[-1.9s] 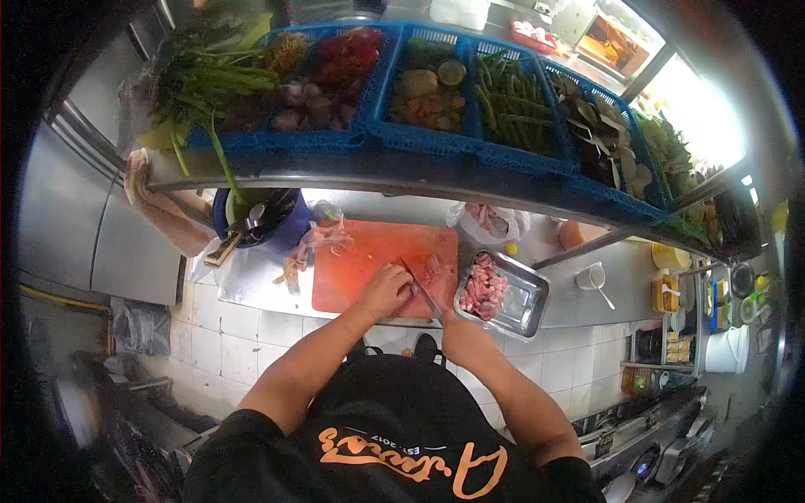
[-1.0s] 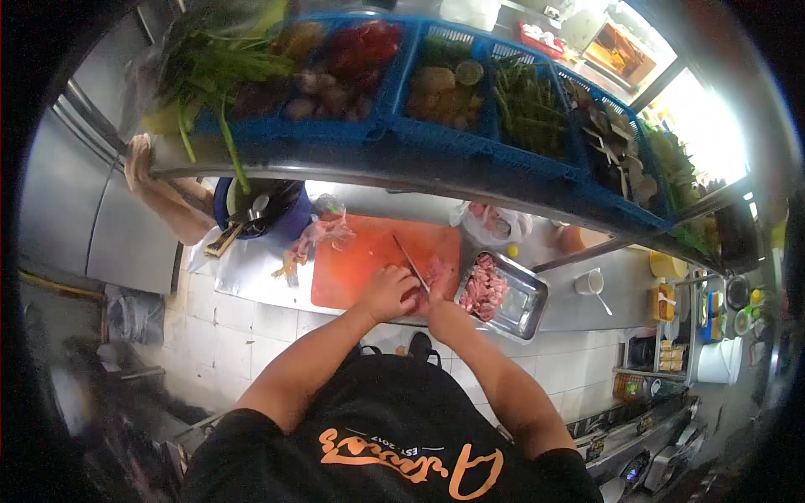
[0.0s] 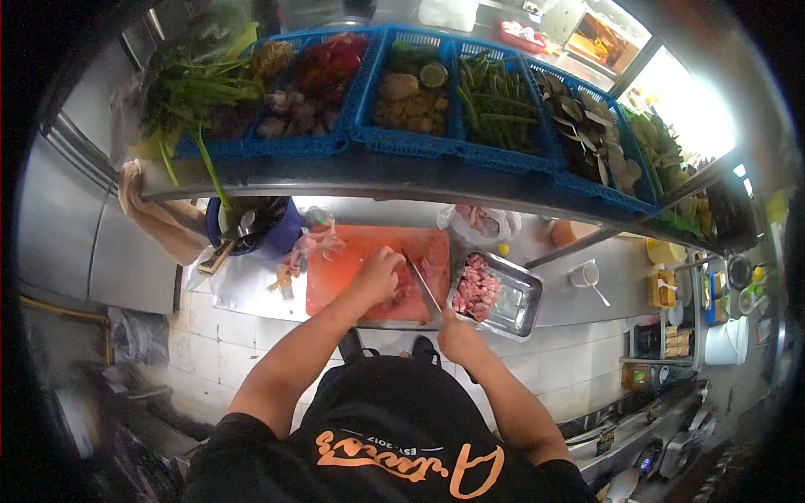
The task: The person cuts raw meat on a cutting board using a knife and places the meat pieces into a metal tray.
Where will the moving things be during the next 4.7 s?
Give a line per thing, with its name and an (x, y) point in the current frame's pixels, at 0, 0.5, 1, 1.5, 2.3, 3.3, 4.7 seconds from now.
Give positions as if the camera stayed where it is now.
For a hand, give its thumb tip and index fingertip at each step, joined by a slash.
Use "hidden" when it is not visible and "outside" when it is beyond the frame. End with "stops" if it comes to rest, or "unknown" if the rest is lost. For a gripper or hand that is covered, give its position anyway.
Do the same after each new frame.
kitchen knife: (428, 292) (428, 307) (412, 289) (402, 292) (404, 296) (402, 296) (410, 316)
batch of sliced raw meat: (402, 282) (418, 285) (405, 294) (403, 303) (398, 294) (407, 287) (401, 283)
left hand: (399, 272)/(402, 268) (403, 290)/(401, 284) (394, 301)/(393, 291) (394, 304)/(393, 295) (379, 310)/(383, 299) (390, 303)/(389, 293) (388, 299)/(386, 293)
right hand: (445, 330)/(449, 317) (456, 335)/(457, 327) (439, 325)/(438, 311) (425, 319)/(424, 307) (427, 331)/(426, 321) (423, 331)/(420, 317) (433, 347)/(434, 335)

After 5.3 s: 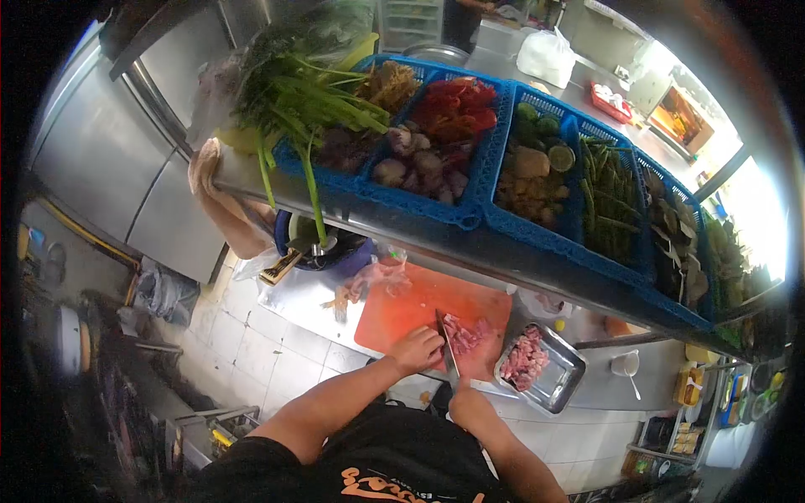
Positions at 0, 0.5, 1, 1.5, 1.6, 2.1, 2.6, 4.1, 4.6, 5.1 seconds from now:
kitchen knife: (452, 353) (466, 348) (496, 421) (450, 375) (446, 369) (479, 314) hidden (495, 327) stops
batch of sliced raw meat: (460, 334) (467, 337) (476, 326) (460, 335) (437, 308) (444, 319) hidden hidden hidden hidden
left hand: (440, 351)/(440, 345) (460, 341)/(458, 325) (479, 343)/(490, 322) (468, 324)/(462, 313) (449, 299)/(446, 294) (442, 286)/(439, 309) (507, 345)/(515, 324) (392, 332)/(392, 326) (403, 366)/(405, 336) (402, 367)/(405, 336)
right hand: (457, 397)/(463, 387) (470, 392)/(477, 368) (494, 456)/(496, 441) (446, 393)/(444, 377) (442, 388)/(444, 368) (470, 346)/(481, 330) (507, 323)/(491, 316) (546, 335)/(558, 321) (535, 276)/(544, 265) (521, 289)/(531, 277)

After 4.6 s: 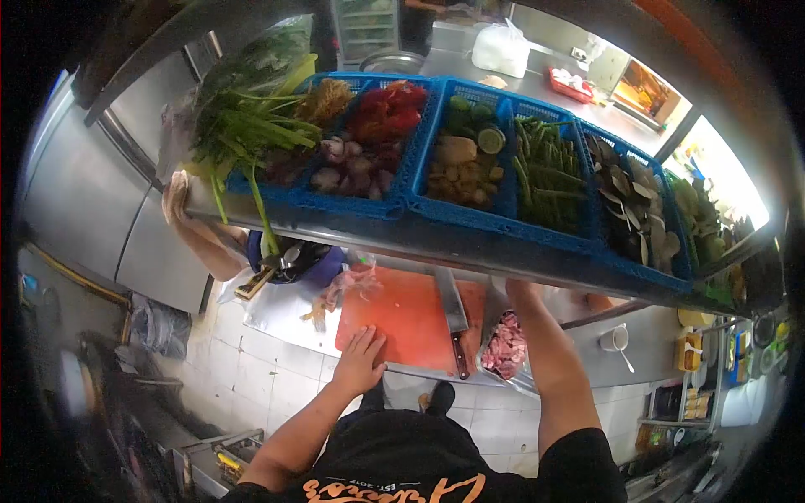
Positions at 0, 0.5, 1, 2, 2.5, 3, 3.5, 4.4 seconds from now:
kitchen knife: (454, 314) (454, 314) (454, 314) (454, 314) (485, 326) (473, 346) (449, 336) (441, 313)
raw chicken piece with green tag: hidden hidden (403, 324) (406, 323) (390, 298) (372, 324) stops
raw chicken piece: hidden hidden hidden (428, 300) (424, 294) (437, 331) (429, 324) (411, 334)
left hand: (384, 367)/(382, 337) (384, 368)/(382, 337) (385, 368)/(383, 338) (407, 341)/(401, 320) (399, 310)/(393, 294) (434, 335)/(423, 333) (423, 332)/(417, 335) (413, 335)/(409, 339)
right hand: (506, 264)/(513, 252) (487, 277)/(496, 264) (502, 271)/(506, 264) (449, 320)/(449, 301) (463, 348)/(480, 329) (470, 379)/(478, 369) (457, 365)/(461, 357) (435, 345)/(442, 332)

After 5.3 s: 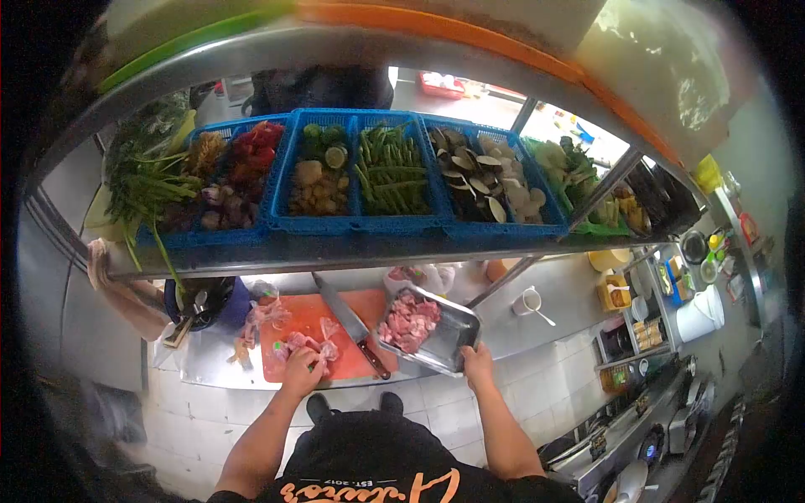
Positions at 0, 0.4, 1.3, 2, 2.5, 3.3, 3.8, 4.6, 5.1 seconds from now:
kitchen knife: (348, 322) (348, 322) (348, 322) (360, 349) (377, 352) (363, 365) (362, 367) (357, 352) (361, 367)
rectangular metal tray: (428, 329) (388, 282) (381, 283) stops
raw chicken piece: (326, 348) (327, 348) (338, 342) (342, 337) (382, 327) stops
left hand: (323, 363)/(320, 362) (327, 358)/(322, 360) (257, 321)/(257, 324) (322, 327)/(326, 338) (253, 341)/(246, 340) (319, 336)/(308, 328) (340, 355)/(337, 354) (310, 335)/(314, 334) (271, 337)/(261, 330)
right hand: (462, 347)/(465, 350) (414, 295)/(421, 297) (344, 343)/(350, 329) (377, 363)/(378, 343) (406, 386)/(409, 376) (399, 391)/(402, 384) (397, 396)/(400, 384) (387, 380)/(390, 365) (396, 392)/(397, 380)

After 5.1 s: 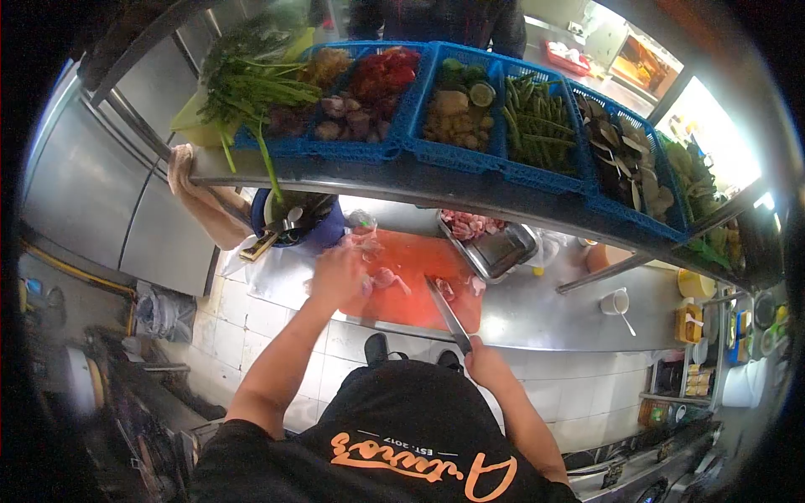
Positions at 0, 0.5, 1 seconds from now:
kitchen knife: (453, 322) (449, 315) (426, 283)
raw chicken piece with green tag: (382, 279) (424, 301) (419, 308)
left hand: (360, 269)/(350, 259) (418, 296)/(411, 294) (413, 297)/(415, 298)
right hand: (470, 355)/(474, 344) (465, 349)/(468, 338) (447, 319)/(447, 311)

